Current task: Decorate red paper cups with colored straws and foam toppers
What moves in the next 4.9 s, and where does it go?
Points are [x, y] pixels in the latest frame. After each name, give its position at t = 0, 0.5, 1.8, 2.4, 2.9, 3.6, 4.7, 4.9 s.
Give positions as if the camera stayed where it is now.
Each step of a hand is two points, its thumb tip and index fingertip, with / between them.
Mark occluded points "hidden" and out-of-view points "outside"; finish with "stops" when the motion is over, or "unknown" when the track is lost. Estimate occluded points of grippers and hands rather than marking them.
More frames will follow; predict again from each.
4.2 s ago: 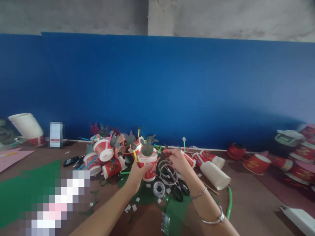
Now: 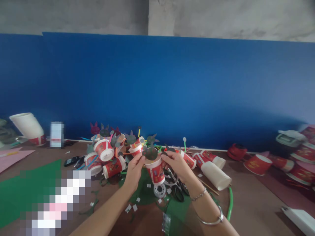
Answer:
red cup with yellow straws and grey foam topper: [155, 170] [154, 171] [152, 167] [152, 164] [157, 171] [154, 159] [154, 165] [154, 165]
left hand: [146, 156]/[149, 152] [147, 156]/[148, 158] [150, 158]/[147, 152] [148, 159]/[150, 155] [154, 161]/[154, 165] [154, 163]/[149, 148] [157, 170]/[147, 148] [158, 171]/[148, 149]
right hand: [160, 155]/[160, 160] [159, 156]/[157, 160] [158, 161]/[156, 156] [161, 153]/[162, 153] [160, 156]/[158, 159] [165, 149]/[164, 151] [163, 155]/[166, 163] [163, 155]/[167, 164]

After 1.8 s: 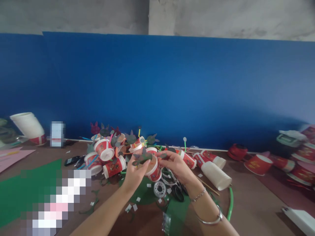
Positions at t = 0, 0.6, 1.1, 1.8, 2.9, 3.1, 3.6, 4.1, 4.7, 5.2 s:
red cup with yellow straws and grey foam topper: [152, 167] [153, 164] [157, 171] [154, 159] [154, 165] [154, 165] [152, 163] [148, 158] [129, 140] [127, 146]
left hand: [150, 158]/[148, 152] [148, 158]/[150, 155] [154, 161]/[154, 165] [154, 163]/[149, 148] [157, 170]/[147, 148] [158, 171]/[148, 149] [157, 169]/[149, 151] [155, 163]/[144, 147] [154, 208]/[158, 195] [154, 198]/[158, 188]
right hand: [158, 160]/[157, 156] [161, 153]/[162, 153] [160, 156]/[158, 159] [165, 149]/[164, 150] [164, 155]/[166, 163] [163, 155]/[167, 164] [161, 156]/[161, 153] [151, 176]/[151, 158] [126, 148]/[135, 141] [125, 149]/[134, 145]

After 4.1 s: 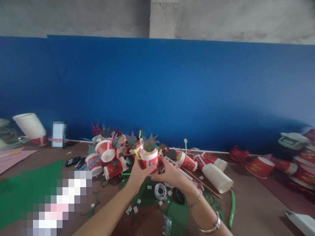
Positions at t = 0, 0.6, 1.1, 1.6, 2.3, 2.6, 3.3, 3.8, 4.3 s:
red cup with yellow straws and grey foam topper: [149, 159] [131, 141] [128, 147] [125, 148] stops
red cup with green straw and foam topper: [188, 162] [188, 162] [188, 162] [188, 162] [184, 160] [185, 151] [151, 140] stops
left hand: [156, 164]/[144, 148] [155, 210]/[159, 197] [155, 200]/[159, 190] [150, 193]/[157, 186] [154, 184]/[155, 195] [151, 179]/[155, 189] [151, 181]/[154, 191] [152, 180]/[159, 184] [156, 180]/[159, 179]
right hand: [152, 178]/[152, 160] [127, 149]/[136, 142] [126, 151]/[135, 146] [135, 146]/[141, 138] [186, 166]/[187, 155] [185, 156]/[189, 150] [146, 146]/[155, 141] [156, 152]/[159, 142] [196, 157]/[192, 155]

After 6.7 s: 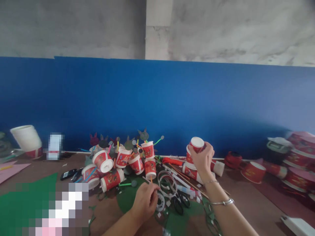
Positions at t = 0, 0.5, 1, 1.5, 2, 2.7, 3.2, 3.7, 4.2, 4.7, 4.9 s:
plain red paper cup: [196, 147] [154, 173] [146, 184] [150, 185] [150, 185] [149, 184] [143, 181] [145, 181] [146, 183] stops
black-handled scissors: [180, 200] [180, 200] [177, 199] [175, 198] [174, 198] [178, 191] [164, 209] [162, 204] [164, 205] [161, 206] [160, 205]
left hand: [154, 192]/[159, 190] [151, 166]/[162, 170] [152, 185]/[144, 178] [156, 190]/[149, 178] [154, 188]/[148, 176] [154, 186]/[148, 175] [151, 184]/[142, 175] [151, 185]/[137, 170] [147, 186]/[147, 187] [147, 185]/[148, 183] [147, 186]/[148, 183]
right hand: [191, 145]/[203, 141] [159, 182]/[161, 172] [171, 196]/[168, 191] [174, 184]/[169, 182] [183, 201]/[173, 184] [168, 180]/[165, 169] [165, 197]/[156, 183] [164, 200]/[160, 191] [160, 193]/[156, 180] [159, 194]/[153, 183] [160, 194]/[154, 185]

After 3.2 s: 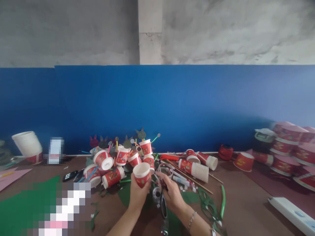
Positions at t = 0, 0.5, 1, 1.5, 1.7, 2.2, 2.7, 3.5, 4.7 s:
black-handled scissors: [162, 199] [161, 196] [162, 195] [160, 196] [159, 196] [158, 196] [159, 196] [158, 194] [160, 187]
left hand: [150, 178]/[141, 171] [150, 179]/[137, 166] [146, 179]/[146, 181] [146, 179]/[147, 177] [146, 179]/[147, 178] [145, 179]/[146, 174] [145, 179]/[147, 177] [146, 181]/[148, 181] [148, 181]/[149, 182]
right hand: [163, 188]/[154, 176] [162, 191]/[158, 184] [159, 185]/[155, 175] [158, 186]/[152, 177] [158, 186]/[153, 179] [162, 189]/[154, 185] [162, 191]/[155, 186] [162, 191]/[158, 194] [160, 187]/[159, 194]

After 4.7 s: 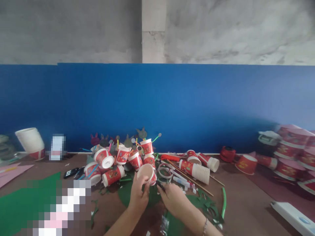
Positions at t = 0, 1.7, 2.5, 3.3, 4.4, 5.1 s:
black-handled scissors: [160, 187] hidden [158, 187] [166, 181] [160, 185] [159, 186]
left hand: [148, 181]/[149, 181] [149, 182]/[150, 183] [149, 183]/[151, 180] [151, 179]/[146, 170] [149, 178]/[145, 169] [146, 174]/[146, 172]

